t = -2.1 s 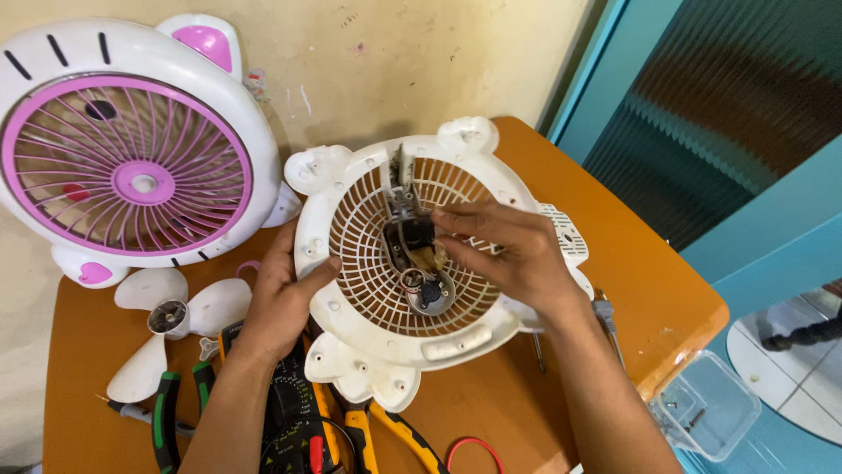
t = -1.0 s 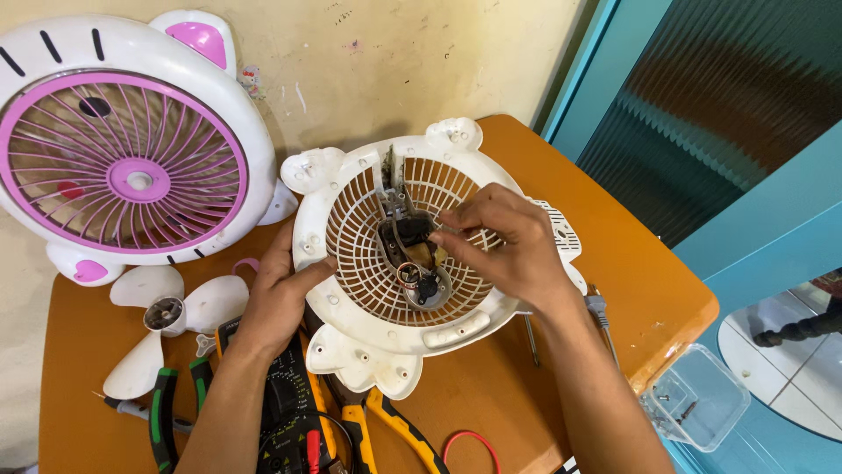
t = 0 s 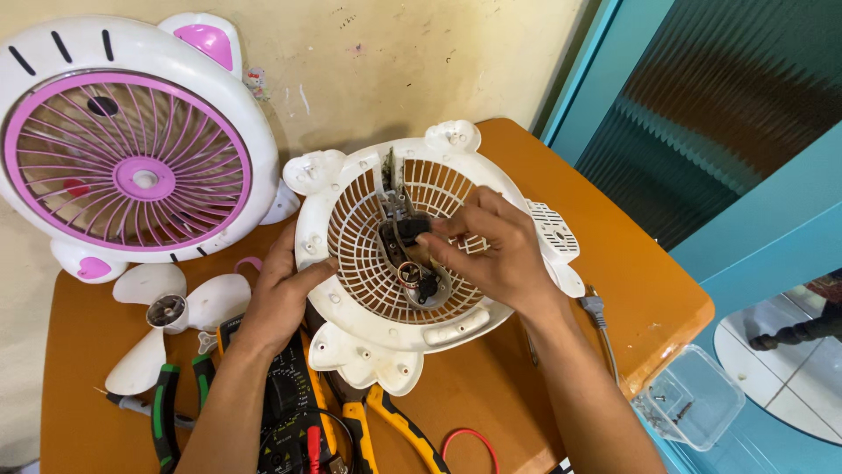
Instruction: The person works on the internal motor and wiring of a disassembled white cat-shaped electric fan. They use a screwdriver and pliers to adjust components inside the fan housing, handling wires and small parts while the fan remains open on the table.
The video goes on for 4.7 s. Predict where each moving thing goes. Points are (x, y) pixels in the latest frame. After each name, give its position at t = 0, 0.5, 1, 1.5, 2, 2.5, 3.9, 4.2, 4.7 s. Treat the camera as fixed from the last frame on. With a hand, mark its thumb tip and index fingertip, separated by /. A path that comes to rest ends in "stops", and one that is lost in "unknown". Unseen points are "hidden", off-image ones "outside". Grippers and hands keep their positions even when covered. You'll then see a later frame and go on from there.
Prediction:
strip of yellowish clear tape: hidden hidden hidden hidden hidden (440, 241) hidden (429, 226) hidden
left hand: (335, 266)/(329, 214) (336, 265)/(331, 216) (339, 257)/(318, 202) (419, 298)/(427, 253) (423, 303)/(432, 252) (423, 303)/(425, 244) (421, 302)/(423, 256) (420, 300)/(424, 257) (419, 299)/(428, 245)

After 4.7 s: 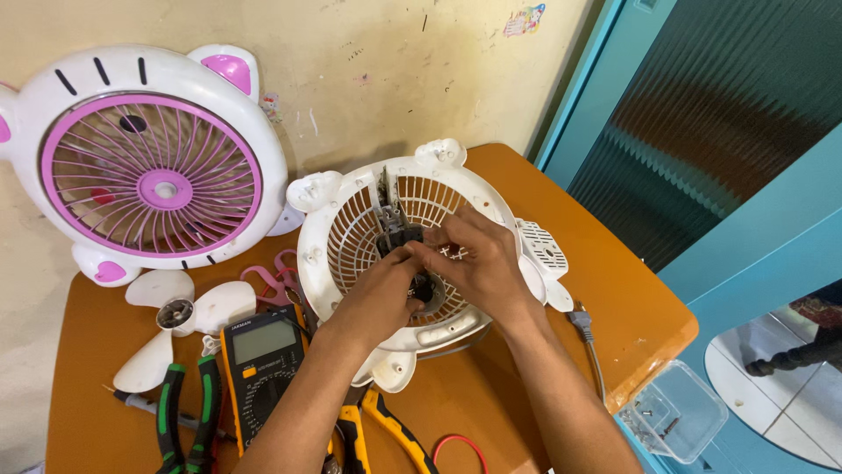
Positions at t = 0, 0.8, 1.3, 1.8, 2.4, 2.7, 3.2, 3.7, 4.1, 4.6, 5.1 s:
black fan motor with wiring: (404, 246) (401, 247) (402, 246) (406, 247) (418, 257) (422, 261) (414, 254) (415, 252) (410, 250) (412, 256) (415, 262)
left hand: (418, 308)/(427, 257) (416, 305)/(424, 261) (417, 303)/(423, 264) (420, 308)/(423, 266) (424, 317)/(430, 270) (422, 320)/(408, 253) (408, 300)/(393, 243) (388, 294)/(397, 247) (405, 302)/(421, 294) (416, 320)/(444, 310) (421, 329)/(446, 327)
right hand: (416, 251)/(430, 238) (416, 251)/(435, 245) (415, 257)/(429, 245) (429, 238)/(453, 236) (602, 198)/(602, 199) (512, 233)/(524, 222) (492, 256)/(490, 234) (497, 251)/(496, 235) (509, 250)/(505, 233) (529, 228)/(528, 214) (449, 266)/(448, 252)

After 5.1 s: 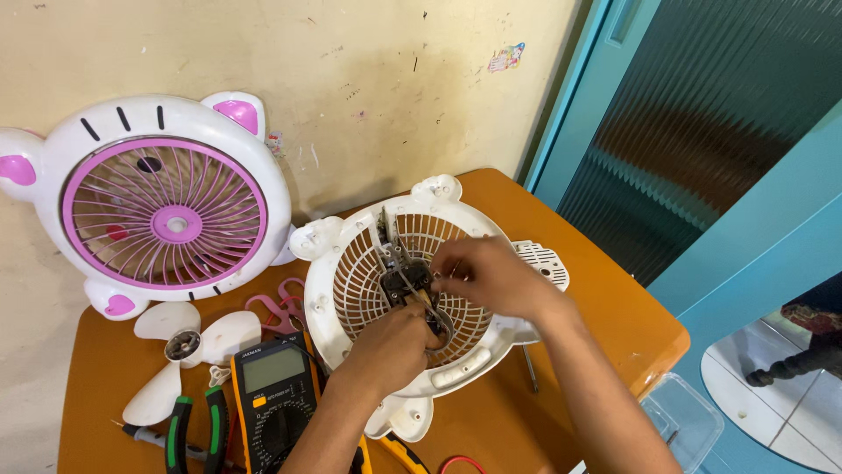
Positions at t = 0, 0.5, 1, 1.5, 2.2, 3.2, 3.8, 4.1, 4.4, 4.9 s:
left hand: (417, 351)/(441, 348) (419, 353)/(421, 360) (446, 354)/(417, 354) (448, 352)/(420, 356) (389, 286)/(392, 257) (391, 300)/(400, 253) (386, 301)/(378, 251) (390, 306)/(384, 274) (394, 298)/(382, 274) (381, 299)/(375, 267)
right hand: (441, 290)/(440, 277) (422, 300)/(429, 291) (429, 295)/(432, 292) (420, 280)/(414, 278) (425, 281)/(408, 264) (426, 283)/(421, 274) (418, 317)/(409, 303) (406, 338)/(401, 326) (407, 338)/(399, 324) (419, 313)/(410, 300)

